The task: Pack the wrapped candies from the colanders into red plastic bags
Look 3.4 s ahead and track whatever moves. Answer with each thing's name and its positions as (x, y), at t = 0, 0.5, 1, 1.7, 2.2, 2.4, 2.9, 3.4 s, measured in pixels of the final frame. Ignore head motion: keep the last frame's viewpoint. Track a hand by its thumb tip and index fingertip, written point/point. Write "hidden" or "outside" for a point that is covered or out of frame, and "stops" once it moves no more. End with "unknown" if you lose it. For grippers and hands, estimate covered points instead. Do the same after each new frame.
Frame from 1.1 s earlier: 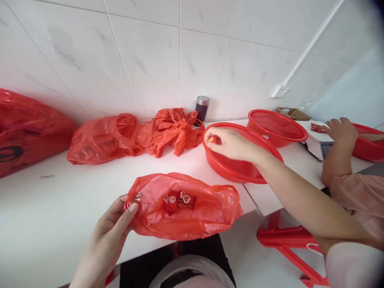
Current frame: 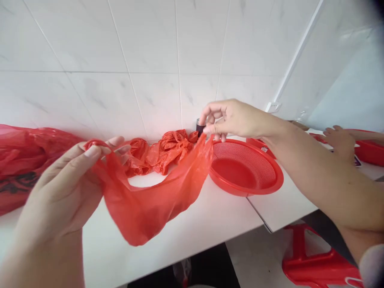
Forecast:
red plastic bag: (155, 200) (158, 189) (148, 201) (157, 203) (162, 206) (165, 203) (164, 203) (166, 200)
left hand: (101, 147)/(109, 149) (159, 146)/(164, 150) (156, 175)/(160, 181) (137, 192)/(142, 200) (152, 180)/(154, 188) (152, 179)/(155, 185) (143, 188)/(146, 194) (150, 189)/(149, 194)
right hand: (202, 137)/(202, 130) (145, 150)/(142, 142) (159, 159)/(155, 157) (180, 169)/(187, 175) (167, 183)/(167, 184) (175, 179)/(174, 181) (175, 177)/(174, 179) (181, 178)/(180, 176)

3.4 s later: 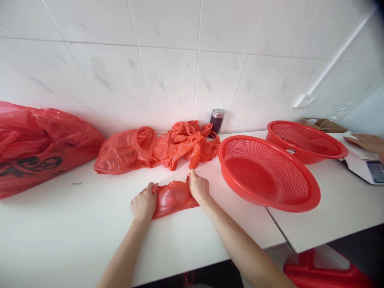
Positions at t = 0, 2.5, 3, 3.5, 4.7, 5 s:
red plastic bag: (173, 198) (9, 249) stops
red plastic bag: hidden (181, 178) (209, 205) (233, 227) (202, 233) (199, 228)
red plastic colander with white sticker: (307, 142) (307, 142) (307, 142) (310, 142) (303, 173) (299, 188)
left hand: (157, 185)/(156, 189) (172, 190)/(177, 177) unknown
right hand: (190, 175)/(190, 173) (199, 179)/(199, 163) (289, 148)/(286, 137) (303, 152)/(297, 146) unknown

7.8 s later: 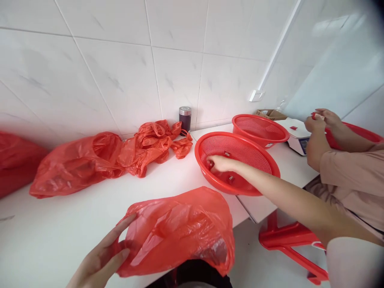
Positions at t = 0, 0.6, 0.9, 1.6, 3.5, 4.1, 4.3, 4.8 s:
red plastic bag: (177, 232) (171, 217) (171, 216) (169, 216) (106, 197) (101, 232) (115, 241) (107, 220)
red and gold candy packets: (211, 164) (173, 204) (173, 204) (173, 204) hidden hidden hidden hidden
small red wrapped candy: (231, 178) (231, 178) (231, 178) (227, 169) hidden hidden hidden hidden
left hand: (128, 245)/(130, 217) (146, 224)/(140, 201) (137, 228)/(130, 206) (133, 221)/(117, 203) outside unknown
right hand: (213, 171)/(209, 167) (185, 191)/(171, 182) (219, 153)/(216, 147) (226, 172)/(227, 171) (183, 132)/(168, 135) (107, 159)/(69, 171) (85, 166)/(51, 164) (106, 177)/(102, 172)

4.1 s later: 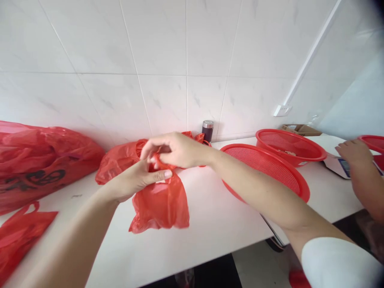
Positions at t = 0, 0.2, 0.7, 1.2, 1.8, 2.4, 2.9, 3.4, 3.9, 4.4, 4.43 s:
red plastic bag: (161, 202) (166, 213) (160, 197) (175, 208) (178, 208) (172, 209) (175, 208) (177, 208) (178, 204) stops
right hand: (165, 154)/(148, 159) (152, 158)/(138, 154) (165, 166)/(162, 163) (174, 163)/(169, 169) (170, 181)/(166, 171) (198, 171)/(195, 175) (186, 185)/(185, 185) (193, 186)/(191, 185) (188, 180)/(187, 181) stops

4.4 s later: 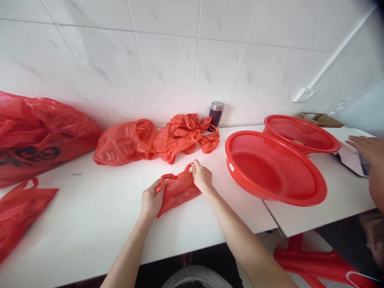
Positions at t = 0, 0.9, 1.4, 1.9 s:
red plastic bag: (178, 190) (173, 190) (174, 186) (166, 185)
left hand: (162, 182)/(166, 177) (143, 191)/(147, 199) (152, 173)/(153, 164) (186, 174)/(197, 166)

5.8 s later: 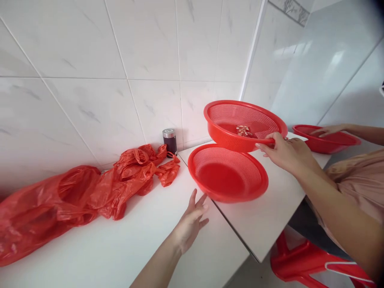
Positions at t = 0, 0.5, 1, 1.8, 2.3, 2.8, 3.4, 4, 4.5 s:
red plastic bag: (168, 170) (167, 171) (166, 171) (146, 260) (113, 266) (111, 266) (122, 264) outside outside
red plastic colander: (245, 126) hidden hidden (185, 202) stops
red plastic colander with white sticker: (228, 173) (230, 164) (231, 157) stops

